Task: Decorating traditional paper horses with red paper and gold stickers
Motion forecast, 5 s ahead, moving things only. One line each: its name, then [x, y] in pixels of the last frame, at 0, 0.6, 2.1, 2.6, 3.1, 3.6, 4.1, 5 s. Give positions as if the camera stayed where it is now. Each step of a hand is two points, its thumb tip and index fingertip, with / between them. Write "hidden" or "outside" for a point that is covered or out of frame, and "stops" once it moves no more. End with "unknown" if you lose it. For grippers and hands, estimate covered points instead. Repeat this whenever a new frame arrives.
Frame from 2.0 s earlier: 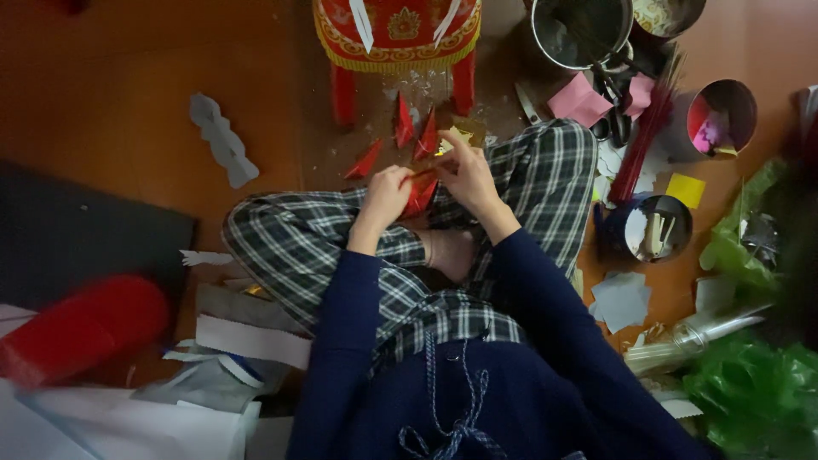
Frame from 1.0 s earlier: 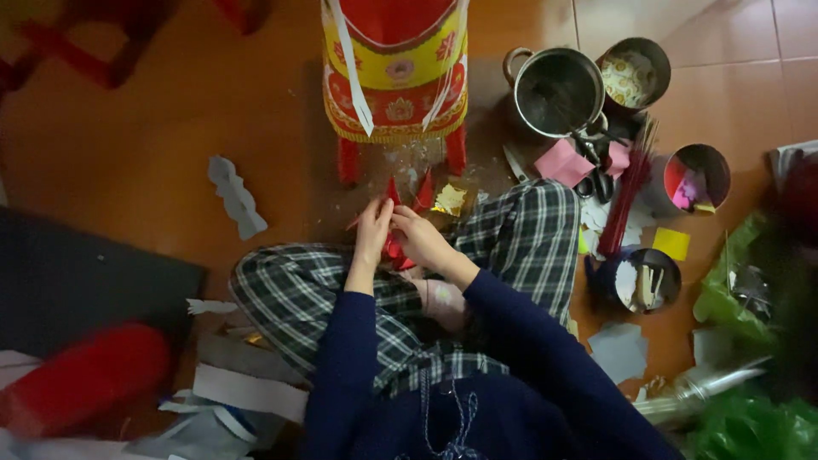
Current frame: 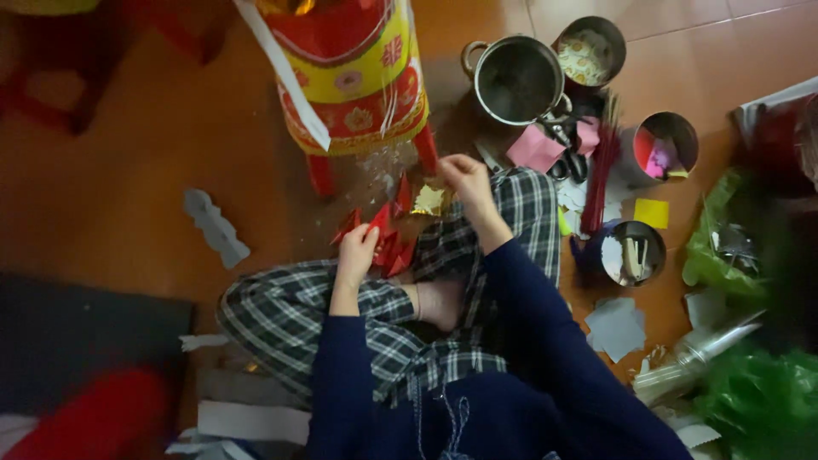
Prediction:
thin glue stick: [534, 115] [512, 111] [525, 128] stops
left hand: [377, 229]/[380, 229] [377, 223]/[379, 214] [399, 236]/[384, 215] [398, 234]/[384, 218] [397, 235]/[382, 218] [400, 237]/[386, 218] stops
right hand: [438, 165]/[437, 163] [528, 145]/[520, 127] [545, 140]/[542, 149] [434, 197]/[436, 199] [431, 218]/[430, 213] [410, 225]/[412, 223] [426, 214]/[432, 199] [421, 216]/[422, 212]

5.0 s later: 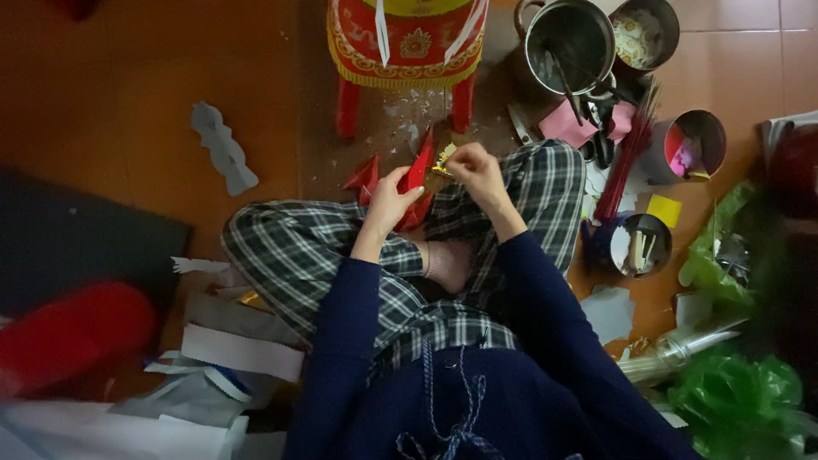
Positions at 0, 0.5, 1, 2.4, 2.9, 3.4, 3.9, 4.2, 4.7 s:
thin glue stick: [567, 92] [567, 92] [567, 92] [567, 92] [561, 60] [530, 75] [521, 74] [525, 100] [444, 171]
red folded paper ear: [429, 141] [429, 141] [429, 141] [429, 141] [425, 144] [412, 136] [382, 172] [379, 175] [372, 168]
red folded paper ear: [415, 170] [421, 182] [427, 178] [376, 158] [370, 166] stops
left hand: [423, 189]/[414, 168] [429, 196]/[425, 175] [427, 191]/[427, 181] [383, 163]/[365, 147] [428, 157]/[419, 144] [400, 140]/[398, 135] [381, 170]/[382, 150] [378, 160]/[387, 150] [367, 159]/[385, 153]
right hand: [447, 165]/[449, 161] [427, 179]/[447, 139] [422, 184]/[439, 134] [453, 148]/[455, 133] [554, 98]/[560, 75] [513, 110]/[523, 95] [514, 106]/[504, 98] [528, 128]/[522, 118] [475, 195]/[469, 188]

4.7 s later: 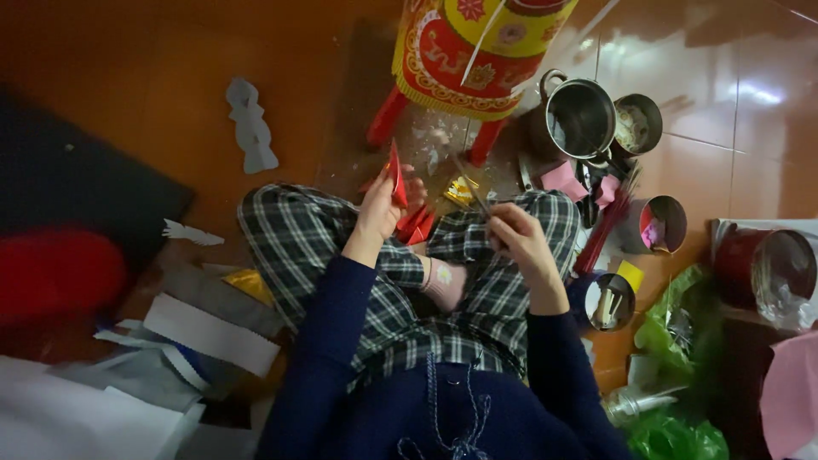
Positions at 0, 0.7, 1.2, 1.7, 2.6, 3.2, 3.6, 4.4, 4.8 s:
thin glue stick: [473, 190] [459, 203] [585, 149] [576, 154] stops
red folded paper ear: [396, 176] [418, 175] [435, 187] [437, 189] [421, 171] [430, 182] [434, 187] [440, 201] [414, 172]
left hand: [393, 168]/[410, 166] [416, 190]/[412, 175] [427, 196]/[429, 187] [426, 192]/[427, 191] [420, 184]/[414, 178] [427, 193]/[424, 186] [428, 194]/[426, 192] [431, 205]/[429, 200] [408, 180]/[396, 172]
right hand: [491, 220]/[487, 212] [496, 229]/[492, 219] [594, 189]/[595, 187] [473, 185]/[476, 178] [475, 181]/[473, 177] [456, 207]/[436, 182] [455, 197]/[454, 172] [455, 192]/[488, 157] [448, 216]/[455, 183]

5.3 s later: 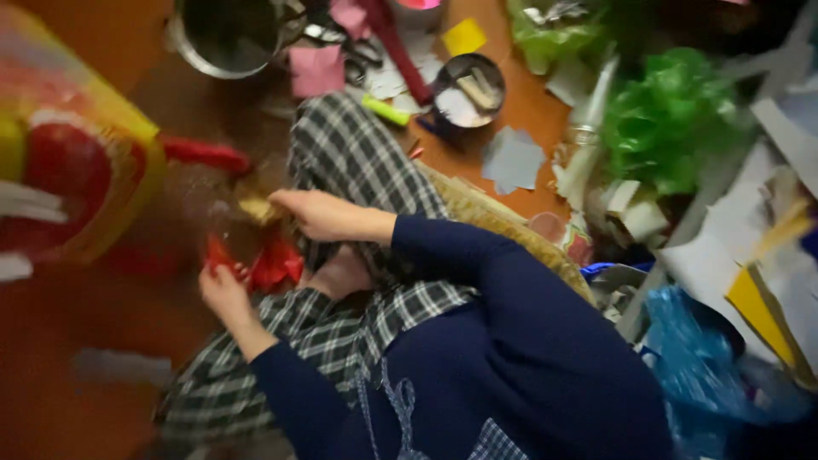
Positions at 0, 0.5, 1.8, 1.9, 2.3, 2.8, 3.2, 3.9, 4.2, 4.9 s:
gold foil sticker sheet: [259, 207] [260, 196] [236, 214] [236, 214] [236, 214] [240, 211] [411, 43] outside [470, 50] [473, 100]
red folded paper ear: [217, 253] [216, 263] [229, 263] [228, 265] [223, 267] [216, 269] [210, 278] [199, 309] [203, 295] [224, 258]
left hand: [219, 262]/[211, 258] [217, 272]/[210, 271] [224, 274]/[217, 272] [223, 276]/[215, 274] [217, 277]/[208, 275] [226, 278]/[221, 272] [212, 289]/[198, 283] [196, 310]/[188, 300] [209, 291]/[195, 294] [212, 297]/[207, 292]
right hand: [296, 215]/[265, 203] [283, 228]/[277, 227] [266, 250]/[255, 252] [262, 234]/[251, 235] [286, 212]/[263, 191] [270, 223]/[255, 214] [441, 83]/[423, 57] outside [496, 90]/[491, 66] [259, 233]/[219, 220]

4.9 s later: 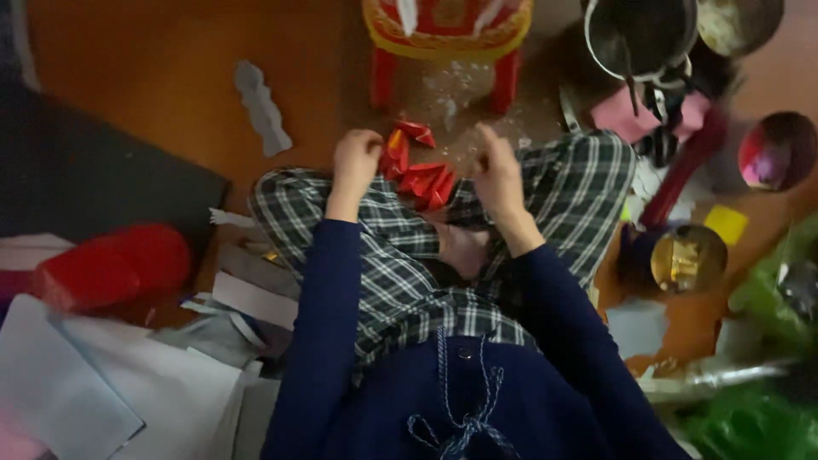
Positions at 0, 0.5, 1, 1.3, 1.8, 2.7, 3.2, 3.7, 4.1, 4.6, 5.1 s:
thin glue stick: [629, 79] [629, 79] [629, 79] [629, 79] [642, 71] [610, 54] [537, 117] [437, 160] [425, 173] [428, 172] [436, 170]
red folded paper ear: [417, 133] [417, 133] [414, 134] [419, 136] [419, 131] [432, 124] [395, 113] [401, 112] [392, 107] [413, 122] [414, 123]
red folded paper ear: [395, 152] [396, 154] [394, 133] hidden hidden [429, 128] [388, 109] [393, 107] [382, 100] [399, 112] [401, 112]
left hand: [379, 146]/[381, 139] [393, 157]/[400, 139] [408, 151]/[415, 126] [428, 156]/[428, 144] [439, 156]/[432, 152] [437, 146]/[432, 141] [401, 124]/[403, 114] [399, 128]/[403, 130] [388, 126]/[394, 135] [387, 130]/[391, 141] [389, 132]/[394, 149]
right hand: [477, 159]/[481, 124] [467, 153]/[463, 143] [513, 103]/[514, 102] [574, 82]/[573, 76] [641, 79]/[635, 84] [593, 98]/[594, 82] [551, 165]/[542, 158] [490, 196]/[483, 179] [487, 201]/[477, 186] [495, 192]/[486, 179] [494, 190]/[490, 185]

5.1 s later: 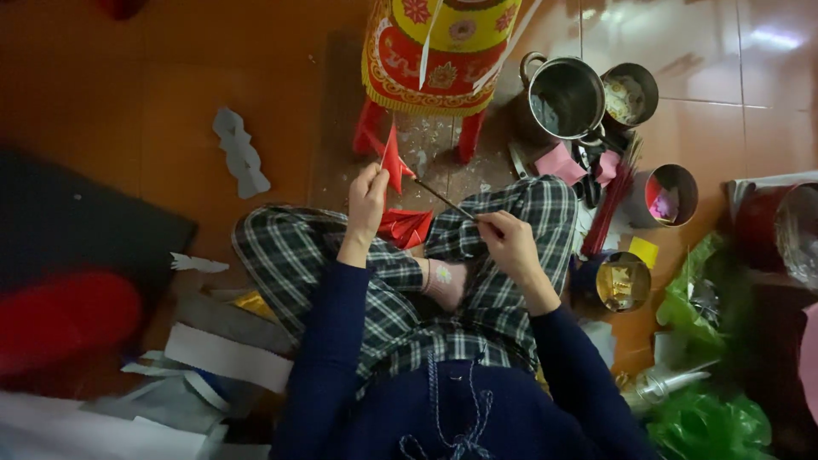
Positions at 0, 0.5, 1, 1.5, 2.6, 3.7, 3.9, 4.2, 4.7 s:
thin glue stick: [444, 199] [571, 119] [643, 137] stops
red folded paper ear: [404, 167] [395, 160] [456, 164] outside hidden outside outside outside hidden
red folded paper ear: [391, 158] [405, 168] [431, 163] outside hidden hidden hidden hidden hidden
left hand: [387, 173]/[390, 188] [406, 182]/[399, 187] [429, 195]/[442, 177] outside unknown
right hand: [479, 223]/[475, 218] [564, 135]/[563, 123] [446, 202]/[460, 195] outside outside outside outside outside outside

